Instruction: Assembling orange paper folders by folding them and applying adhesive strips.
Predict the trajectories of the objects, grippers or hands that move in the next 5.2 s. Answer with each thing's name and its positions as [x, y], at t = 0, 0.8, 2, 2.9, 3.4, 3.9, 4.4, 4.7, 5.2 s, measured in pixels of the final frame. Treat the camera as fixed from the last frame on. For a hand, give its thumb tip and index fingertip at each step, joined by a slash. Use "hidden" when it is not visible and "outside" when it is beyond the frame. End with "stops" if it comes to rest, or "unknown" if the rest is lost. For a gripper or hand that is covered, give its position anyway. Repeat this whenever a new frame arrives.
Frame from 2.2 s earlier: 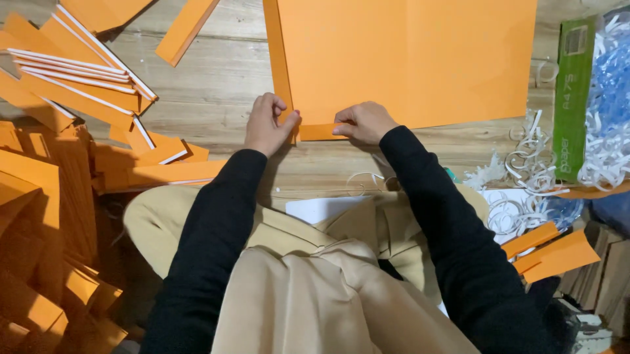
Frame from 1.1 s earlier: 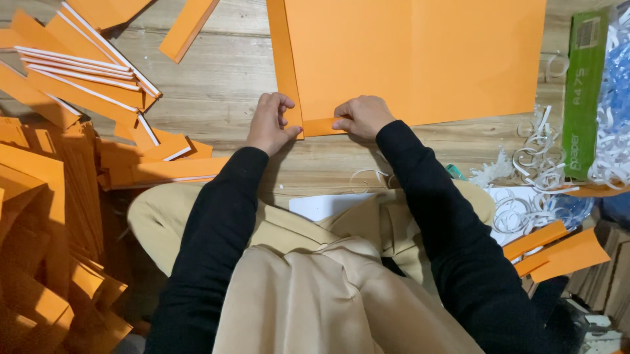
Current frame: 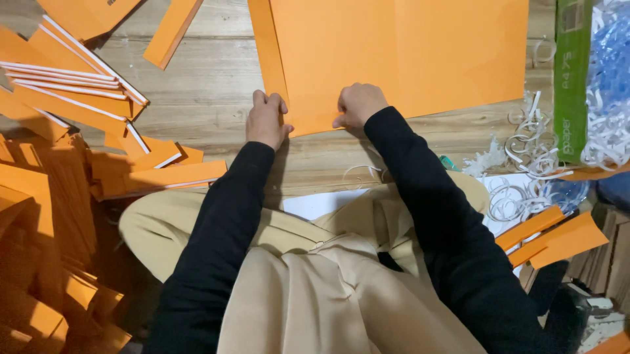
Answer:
orange paper folder: [394, 57] [390, 65] [384, 35] [372, 34] [365, 33] [389, 44] [261, 12] [249, 9] [248, 38]
orange adhesive paper strip: [173, 29] [173, 29] [173, 29] [184, 18] [164, 34] outside [189, 8] [333, 109] [329, 116]
left hand: [290, 128]/[282, 112] [308, 146]/[313, 134] [272, 98]/[256, 96] [183, 53]/[158, 37] [161, 72]/[156, 82] [15, 94]/[7, 93] [116, 129]/[118, 55] [305, 111]/[297, 97] [348, 116]/[347, 98]
right hand: [334, 123]/[346, 119] [341, 129]/[347, 103] [367, 137]/[360, 122] unknown

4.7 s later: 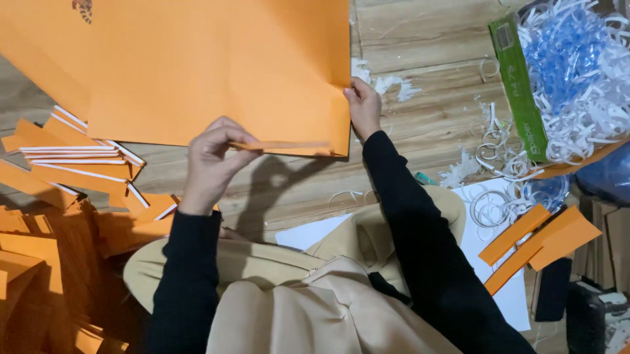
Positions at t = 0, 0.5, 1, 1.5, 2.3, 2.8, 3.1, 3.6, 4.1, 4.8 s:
orange paper folder: [219, 74] [219, 97] [218, 97] [225, 101] [225, 103] [226, 104] [225, 104] [228, 107] [216, 117] [216, 123]
orange adhesive paper strip: [281, 148] [294, 153] [325, 152] [319, 153] [319, 153] [314, 154] [318, 154] [320, 154] [311, 155] [309, 156]
left hand: [261, 152]/[251, 141] [314, 149]/[310, 134] [349, 156]/[340, 149] [346, 154]/[339, 150] [347, 153]/[342, 152] [345, 153]/[338, 147] [340, 150]/[337, 145] [326, 160]/[314, 153] [298, 169]/[280, 156] [294, 171]/[281, 158]
right hand: [347, 89]/[344, 81] [349, 82]/[353, 69] [363, 135]/[364, 119] [359, 141]/[359, 117] [359, 141]/[360, 117] [352, 150]/[359, 117] [350, 152]/[358, 118] [352, 151]/[360, 117] [350, 154]/[358, 119] [350, 154]/[356, 120]

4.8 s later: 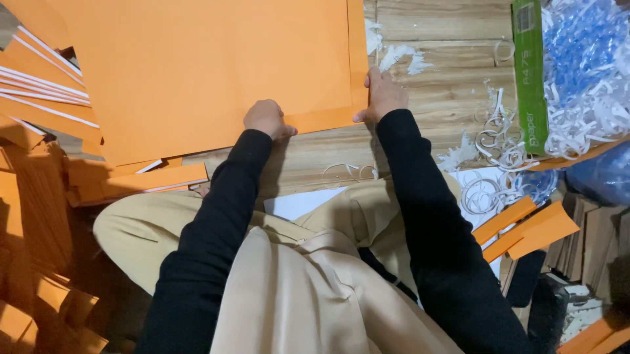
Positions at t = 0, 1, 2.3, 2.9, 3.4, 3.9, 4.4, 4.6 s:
orange paper folder: [217, 71] [225, 56] [293, 36] [299, 34] [91, 66] outside outside hidden
orange paper folder: [41, 18] [41, 18] [41, 18] [41, 18] [41, 18] [41, 18] outside outside
left hand: [296, 135]/[283, 120] [288, 152]/[288, 133] [328, 98]/[326, 67] [254, 77]/[255, 72] [9, 208]/[14, 202] [136, 174]/[145, 162] [179, 125]/[183, 114] [188, 123]/[195, 114]
right hand: [357, 123]/[368, 87] [343, 153]/[344, 125] [375, 88]/[367, 75] [349, 95]/[375, 65] [201, 24]/[270, 66] unknown

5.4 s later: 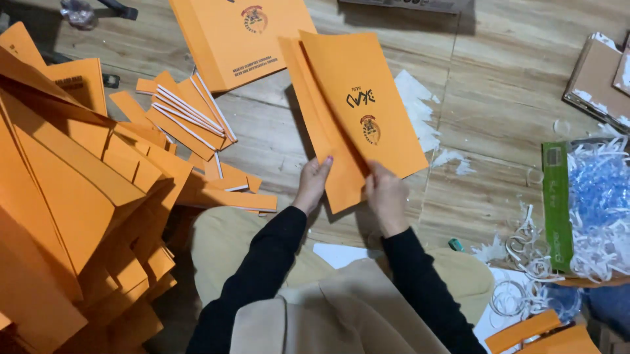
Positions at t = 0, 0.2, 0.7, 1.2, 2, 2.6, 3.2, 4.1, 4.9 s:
orange paper folder: [359, 116] [397, 109] [394, 120] stops
orange adhesive paper strip: hidden hidden [199, 108] [345, 162] [346, 193] [342, 196] [349, 198] [338, 201] [258, 110]
white adhesive backing ribbon: hidden hidden hidden hidden hidden hidden [344, 229] hidden [485, 222]
left hand: [329, 155]/[334, 158] [294, 139]/[299, 146] [223, 119]/[215, 120] [343, 182]/[339, 175] [330, 214]/[327, 209] [332, 213]/[330, 209] [333, 213]/[331, 207] [335, 213]/[333, 208] [240, 143]/[238, 150]
right hand: [371, 176]/[377, 160] [500, 147]/[503, 144] [416, 160]/[424, 150] [344, 169]/[344, 178] [339, 231]/[337, 227] [341, 230]/[340, 224] [349, 226]/[349, 222] [346, 225]/[346, 224] [506, 229]/[500, 237]

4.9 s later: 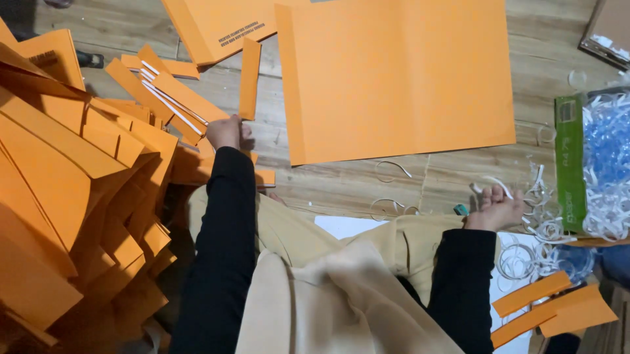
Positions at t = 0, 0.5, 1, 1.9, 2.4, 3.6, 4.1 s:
orange adhesive paper strip: [189, 98] [184, 85] [137, 78] [379, 214] [363, 221] [358, 214] [359, 212]
white adhesive backing ribbon: [491, 184] [499, 185] [481, 202] stops
left hand: [233, 116]/[231, 124] [200, 112]/[177, 112] [166, 111]/[173, 114] [349, 216]/[344, 201] [356, 220]/[358, 217] [356, 214]/[357, 215] [354, 213]/[356, 214]
right hand: [514, 191]/[507, 199] [508, 195]/[512, 198] [515, 211]/[527, 213] [416, 221]/[410, 208] [368, 225]/[368, 221] [364, 216]/[363, 214] [364, 212]/[365, 210]

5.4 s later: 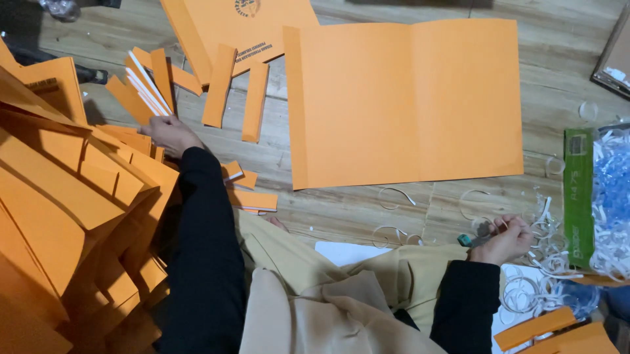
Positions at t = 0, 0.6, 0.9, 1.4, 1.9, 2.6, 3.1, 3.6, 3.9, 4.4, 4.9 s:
orange paper folder: [406, 102] [406, 102] [406, 102] [406, 102] [406, 102] [406, 102] [406, 102] [406, 102] [406, 102] [400, 108] [448, 112]
orange adhesive paper strip: [148, 87] [329, 73] [379, 226] [370, 247] [365, 252] [363, 236] [224, 71] [243, 17] [270, 141] [279, 147] [274, 153]
white adhesive backing ribbon: hidden hidden hidden hidden hidden [401, 227] [485, 216] [460, 203] [455, 203] [423, 186] [454, 179]
left hand: [169, 117]/[168, 121] [308, 136]/[306, 137] [369, 244]/[372, 233] [362, 264]/[363, 254] [363, 258]/[366, 257] [343, 240]/[346, 237] [202, 105]/[200, 103] [236, 43]/[236, 42] [266, 169]/[263, 170] [286, 196]/[284, 184] [337, 187]/[335, 171]
right hand: [513, 219]/[512, 224] [469, 224]/[478, 216] [387, 247]/[385, 238] [380, 261]/[382, 257] [372, 258]/[371, 257] [419, 230]/[421, 228] [497, 222]/[499, 224] [475, 208]/[475, 209] [468, 206]/[472, 208] [430, 181]/[437, 165] [452, 187]/[465, 166]

